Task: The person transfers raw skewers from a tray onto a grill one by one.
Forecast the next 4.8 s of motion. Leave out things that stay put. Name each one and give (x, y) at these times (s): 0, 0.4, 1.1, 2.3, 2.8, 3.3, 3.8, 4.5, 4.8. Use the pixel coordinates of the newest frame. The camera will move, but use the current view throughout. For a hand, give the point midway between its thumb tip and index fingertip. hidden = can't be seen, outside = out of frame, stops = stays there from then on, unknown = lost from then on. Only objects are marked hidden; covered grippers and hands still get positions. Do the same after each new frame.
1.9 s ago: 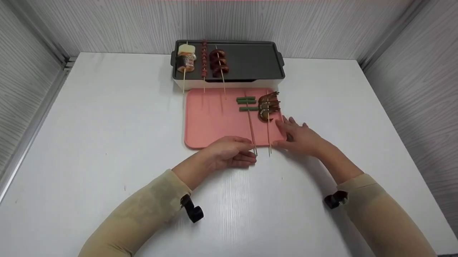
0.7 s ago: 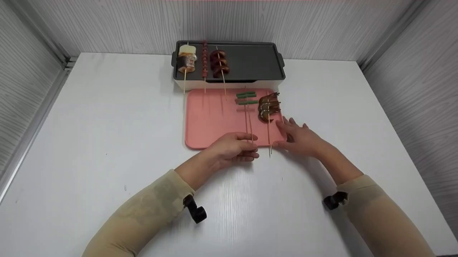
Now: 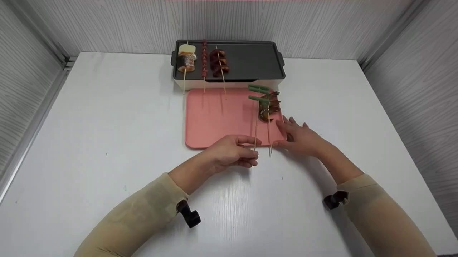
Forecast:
green bean skewer: (258, 97) (250, 82) (242, 60) (239, 64) stops
left hand: (256, 146) (251, 130) (246, 106) (241, 96) (235, 109) (211, 119) (198, 128) stops

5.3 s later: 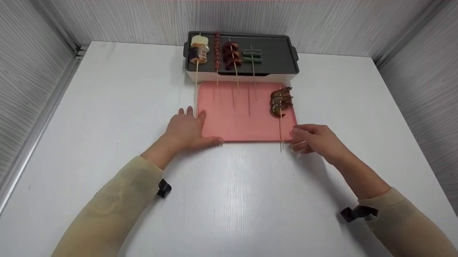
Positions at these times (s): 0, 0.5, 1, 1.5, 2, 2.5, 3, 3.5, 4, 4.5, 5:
shrimp skewer: (281, 103) (281, 103) (281, 102) (281, 102) (281, 103) (283, 104) (291, 96) (294, 65) (284, 52) (277, 53) (276, 54)
right hand: (289, 125) (279, 131) (278, 133) (279, 138) (280, 139) (284, 138) (293, 136) (293, 107) (282, 87) (278, 83) (279, 82)

